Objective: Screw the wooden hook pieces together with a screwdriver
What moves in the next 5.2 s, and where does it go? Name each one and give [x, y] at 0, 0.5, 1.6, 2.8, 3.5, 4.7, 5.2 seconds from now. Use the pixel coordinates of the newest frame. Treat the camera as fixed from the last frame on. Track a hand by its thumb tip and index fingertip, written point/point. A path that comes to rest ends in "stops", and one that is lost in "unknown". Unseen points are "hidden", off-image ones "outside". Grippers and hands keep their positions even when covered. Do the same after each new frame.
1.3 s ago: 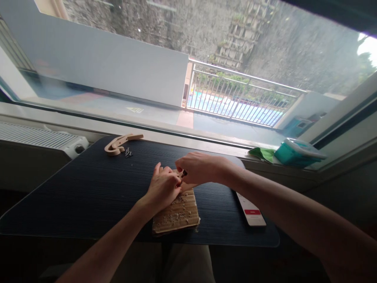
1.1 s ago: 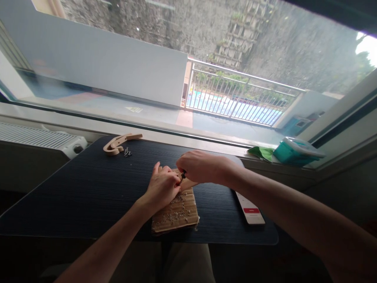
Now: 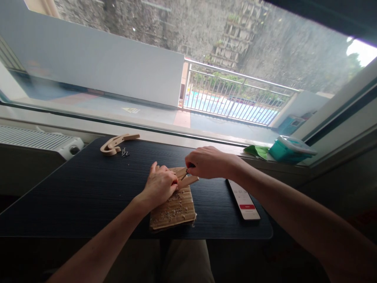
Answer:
right hand: [192, 168]/[193, 171] [197, 174]/[196, 177] [188, 180]/[187, 180] [191, 174]/[189, 178] [185, 174]/[183, 177] [186, 174]/[185, 176] [185, 172]/[184, 174]

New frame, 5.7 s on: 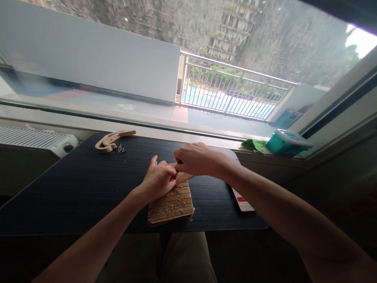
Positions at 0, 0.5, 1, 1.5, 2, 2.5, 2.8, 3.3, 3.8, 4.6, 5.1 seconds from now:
pair of wooden hook pieces with drilled holes: [178, 177] [178, 176] [178, 176] [178, 176] [178, 176] [178, 176] [178, 177] [178, 177] [178, 178] [168, 176] [170, 173]
left hand: [176, 178]/[173, 185] [176, 178]/[173, 184] [176, 178]/[173, 184] [175, 177]/[174, 184] [176, 178]/[174, 185] [176, 178]/[174, 184] [174, 179]/[175, 184] [175, 180]/[172, 186] [172, 180]/[175, 179] [156, 185]/[152, 174] [167, 186]/[175, 187]

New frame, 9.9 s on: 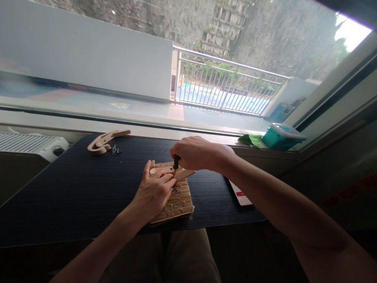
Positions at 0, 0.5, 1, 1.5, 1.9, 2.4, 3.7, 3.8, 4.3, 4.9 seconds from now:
left hand: [171, 186]/[177, 183] [171, 186]/[177, 183] [171, 186]/[178, 184] [171, 186]/[177, 184] [172, 186]/[177, 183] [172, 186]/[178, 184] [172, 186]/[176, 184] [172, 186]/[176, 184] [154, 182]/[166, 173] [163, 180]/[168, 185]
right hand: [184, 160]/[178, 163] [180, 160]/[172, 164] [177, 162]/[170, 164] [175, 164]/[171, 165] [177, 162]/[172, 166] [179, 162]/[171, 164] stops

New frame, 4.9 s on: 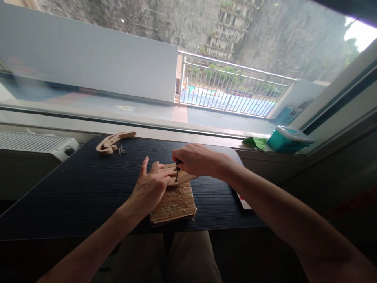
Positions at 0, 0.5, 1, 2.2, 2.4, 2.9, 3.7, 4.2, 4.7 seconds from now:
left hand: [167, 181]/[171, 185] [174, 187]/[181, 184] stops

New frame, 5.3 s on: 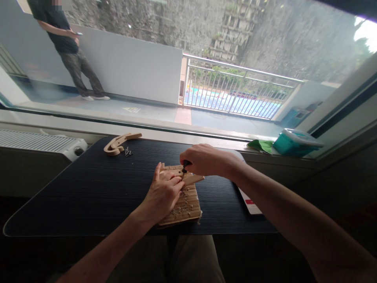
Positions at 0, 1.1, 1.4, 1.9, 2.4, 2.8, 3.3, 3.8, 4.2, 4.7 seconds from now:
black-handled screwdriver: [185, 168] [202, 157] [204, 166] [199, 170] [199, 169] [199, 168] [204, 151] [185, 164] [186, 164] [189, 163]
left hand: [181, 188]/[187, 186] [180, 187]/[187, 186] [183, 181]/[185, 182] [183, 184]/[184, 184] [183, 183]/[183, 184] [183, 183]/[184, 184] [176, 185]/[179, 187] [175, 184]/[178, 188] [177, 183]/[178, 188] [178, 183]/[179, 188]
right hand: [189, 166]/[184, 169] [207, 158]/[201, 157] [208, 169]/[204, 164] [202, 173]/[198, 167] [202, 173]/[198, 167] [203, 170]/[199, 165] [203, 156]/[199, 161] [181, 165]/[181, 167] [182, 163]/[185, 163] [184, 165]/[186, 167]

